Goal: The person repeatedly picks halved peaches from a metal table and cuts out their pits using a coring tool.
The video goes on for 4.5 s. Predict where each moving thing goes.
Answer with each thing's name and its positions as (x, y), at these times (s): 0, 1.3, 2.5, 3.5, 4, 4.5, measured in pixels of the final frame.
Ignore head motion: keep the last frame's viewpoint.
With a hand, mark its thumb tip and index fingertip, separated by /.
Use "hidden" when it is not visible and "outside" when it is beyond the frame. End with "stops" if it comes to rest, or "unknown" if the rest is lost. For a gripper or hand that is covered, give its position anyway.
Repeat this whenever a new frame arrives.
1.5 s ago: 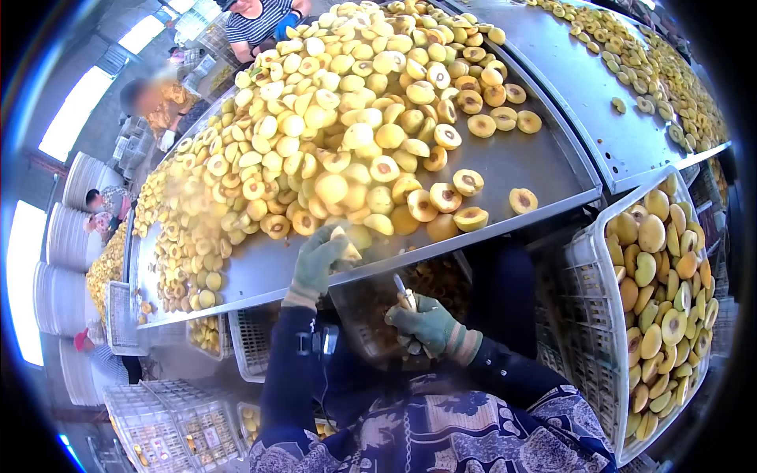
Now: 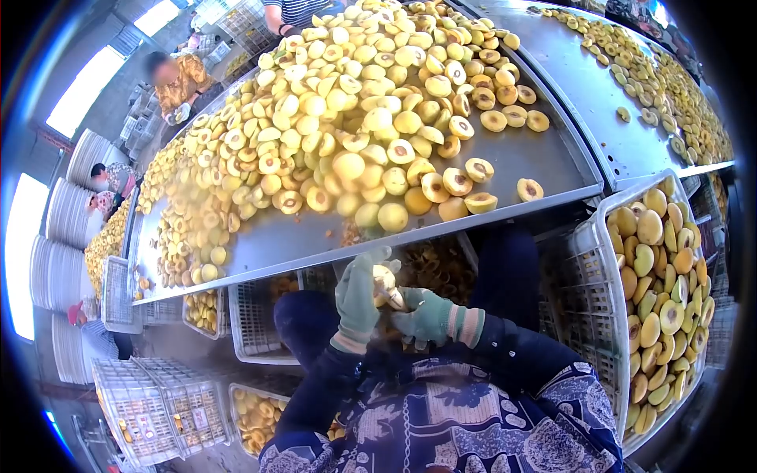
metal coring tool: (394, 296) (376, 301) (427, 254) (385, 293) (381, 301) (387, 301)
yellow peach half: (393, 216) (393, 216) (395, 210) (359, 276) (367, 287) (377, 282)
left hand: (357, 260)/(381, 252) (356, 259)/(380, 256) (415, 219)/(393, 201) (341, 265)/(369, 249) (344, 266)/(375, 258) (352, 261)/(381, 251)
right hand: (383, 318)/(378, 310) (378, 320)/(374, 337) (412, 268)/(410, 272) (381, 308)/(384, 299) (370, 322)/(369, 300) (378, 323)/(381, 331)

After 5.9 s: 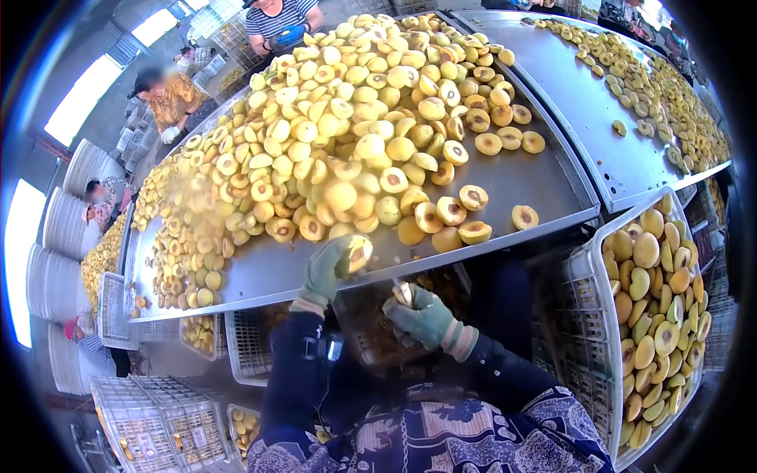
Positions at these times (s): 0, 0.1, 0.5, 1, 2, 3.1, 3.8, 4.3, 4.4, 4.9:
metal coring tool: (403, 293) (395, 287) (407, 301) (418, 289) (385, 328) (365, 332) (374, 301) (360, 304) (363, 307) (374, 329)
greenish-yellow peach half: (356, 253) (369, 267) (380, 288) (382, 317) (370, 327) (300, 314) hidden hidden hidden hidden
yellow peach half: (312, 227) (312, 227) (312, 227) (312, 227) (312, 227) (312, 227) (313, 230) (339, 300) (345, 305) (356, 323)
left hand: (340, 244)/(352, 245) (348, 250)/(368, 253) (382, 287)/(383, 263) (389, 315)/(387, 287) (343, 302)/(374, 299) (301, 305)/(297, 289) (318, 228)/(310, 223) (315, 282)/(336, 270) (317, 287)/(337, 274) (331, 296)/(351, 296)
right hand: (386, 305)/(388, 308) (381, 302)/(382, 301) (398, 311)/(399, 307) (401, 293)/(391, 301) (376, 360)/(376, 334) (373, 354)/(365, 370) (363, 316)/(369, 321) (356, 320)/(350, 295) (359, 328)/(357, 305) (378, 349)/(377, 332)

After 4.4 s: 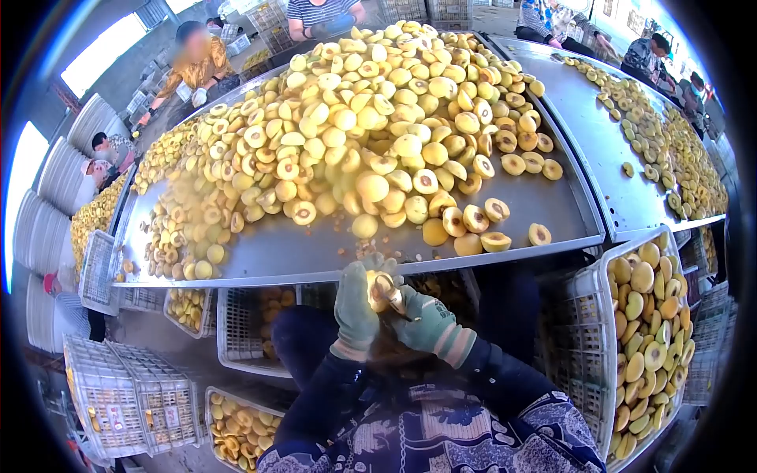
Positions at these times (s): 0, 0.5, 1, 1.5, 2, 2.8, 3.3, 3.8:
metal coring tool: (392, 296) (399, 319) (396, 323) (416, 308) (404, 327) (399, 335) (420, 308) (419, 304)
yellow peach half: (378, 290) (387, 312) (388, 316) (383, 310) (396, 320) (398, 318) (303, 299) hidden
left hand: (354, 268)/(373, 259) (366, 279)/(384, 283) (364, 291)/(379, 290) (359, 298)/(377, 280) (376, 291)/(394, 286) (379, 298)/(393, 283) (292, 278)/(288, 272) (381, 229)/(366, 212)
right hand: (386, 316)/(385, 293) (402, 339)/(401, 323) (390, 347)/(390, 324) (399, 322)/(400, 315) (397, 348)/(405, 330) (400, 356)/(397, 370) (423, 326)/(413, 341) (407, 320)/(410, 320)

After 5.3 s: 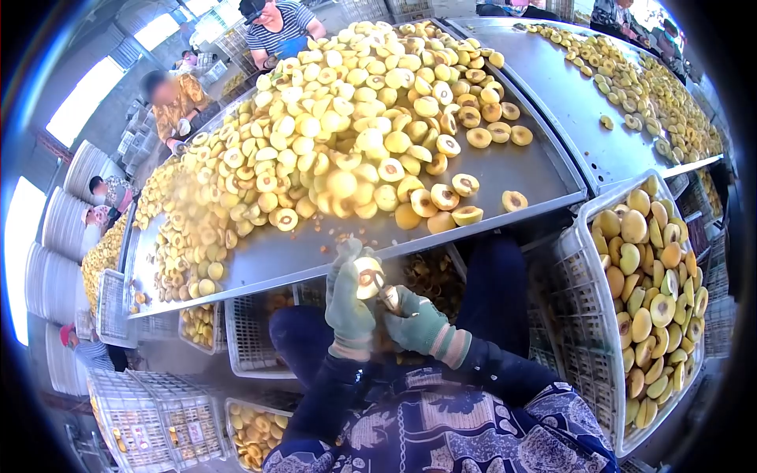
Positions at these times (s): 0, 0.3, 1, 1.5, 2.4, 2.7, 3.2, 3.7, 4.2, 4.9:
metal coring tool: (389, 297) (380, 303) (365, 308) (345, 312) (382, 275) (377, 249) (358, 277) (373, 297) (376, 308) (357, 299)
yellow peach half: (368, 278) (357, 294) (354, 294) (337, 292) hidden hidden hidden hidden hidden hidden
yellow peach half: hidden hidden hidden hidden (343, 181) (331, 205) (340, 264) (362, 284) (372, 288) (339, 281)
left hand: (349, 268)/(357, 249) (334, 277)/(348, 258) (338, 275)/(348, 264) (329, 277)/(329, 264) (351, 194)/(342, 164) (320, 198)/(334, 193) (329, 264)/(330, 237) (346, 262)/(371, 257) (357, 280)/(363, 263) (328, 274)/(322, 258)
right hand: (380, 315)/(380, 303) (368, 318)/(369, 309) (352, 322)/(358, 330) (352, 326)/(342, 347) (370, 293)/(375, 297) (360, 265)/(361, 270) (343, 289)/(344, 278) (360, 311)/(356, 307) (368, 333)/(366, 333) (361, 314)/(348, 332)

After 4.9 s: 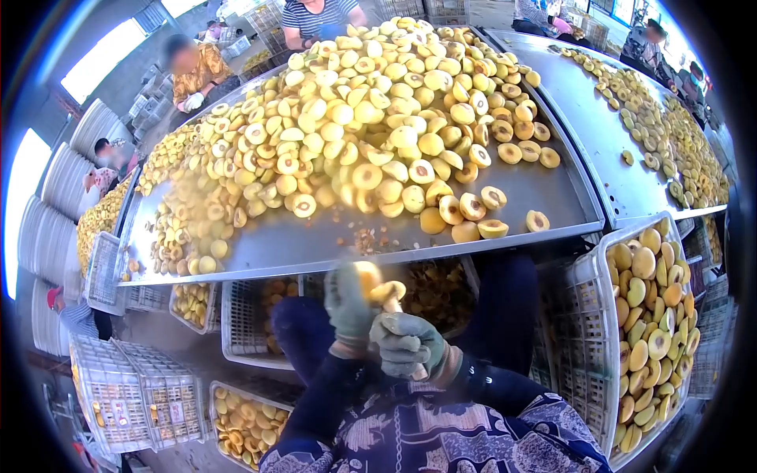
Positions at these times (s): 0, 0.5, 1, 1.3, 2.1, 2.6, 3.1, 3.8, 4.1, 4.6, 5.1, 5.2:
metal coring tool: (392, 303) (412, 280) (418, 257) (403, 258) (394, 303) (397, 307) (407, 289) (408, 259) (398, 288) (439, 274) (390, 305) (392, 307)
yellow peach half: hidden hidden (370, 214) (384, 248) (386, 285) (361, 279) hidden hidden hidden hidden hidden hidden
yellow peach half: hidden hidden hidden hidden hidden hidden hidden (386, 270) (379, 279) (368, 293) (378, 299) (380, 301)
left hand: (357, 271)/(351, 254) (334, 221)/(326, 216) (373, 209)/(366, 208) (377, 246)/(382, 235) (367, 262)/(386, 254) (349, 260)/(351, 242) (347, 207)/(340, 203) (376, 248)/(391, 253) (375, 270)/(384, 257) (340, 271)/(371, 267) (347, 276)/(377, 269) (350, 276)/(377, 268)
right hand: (392, 318)/(380, 337) (399, 297)/(403, 300) (402, 271)/(402, 274) (387, 273)/(384, 261) (386, 324)/(378, 313) (407, 329)/(391, 348) (395, 309)/(399, 316) (391, 270)/(389, 257) (393, 293)/(387, 276) (413, 278)/(412, 281) (390, 327)/(390, 309) (389, 329)/(388, 309)

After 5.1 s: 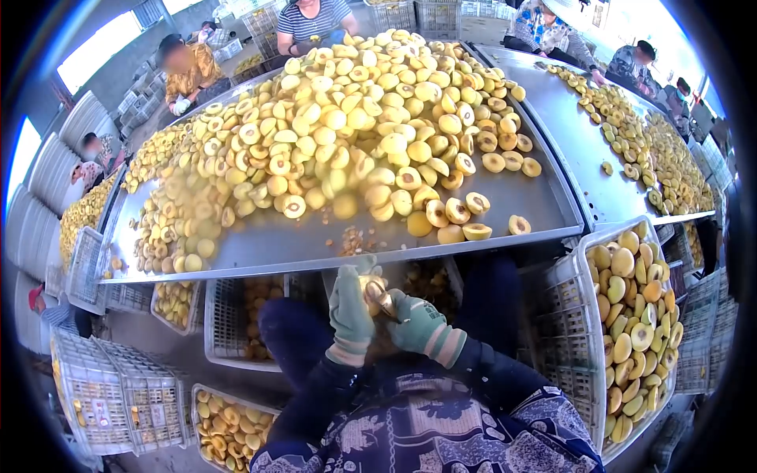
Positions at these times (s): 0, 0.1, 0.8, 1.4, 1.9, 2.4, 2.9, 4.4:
metal coring tool: (382, 299) (383, 302) (386, 314) (377, 309) (417, 272) (408, 277) (411, 280) (407, 286)
yellow peach half: (344, 207) (344, 207) (344, 207) (344, 207) (344, 207) (344, 207) (352, 203) (401, 274)
left hand: (343, 268)/(370, 263) (345, 269)/(370, 263) (362, 281)/(375, 271) (359, 276)/(351, 258) (304, 233)/(289, 222) (342, 214)/(338, 206) (355, 205)/(350, 203) (393, 255)/(404, 255)
right hand: (382, 321)/(381, 304) (381, 323)/(379, 305) (377, 330)/(372, 330) (383, 321)/(370, 342) (401, 280)/(400, 287) (396, 288)/(401, 294) (398, 291)/(399, 298) (404, 298)/(395, 289)

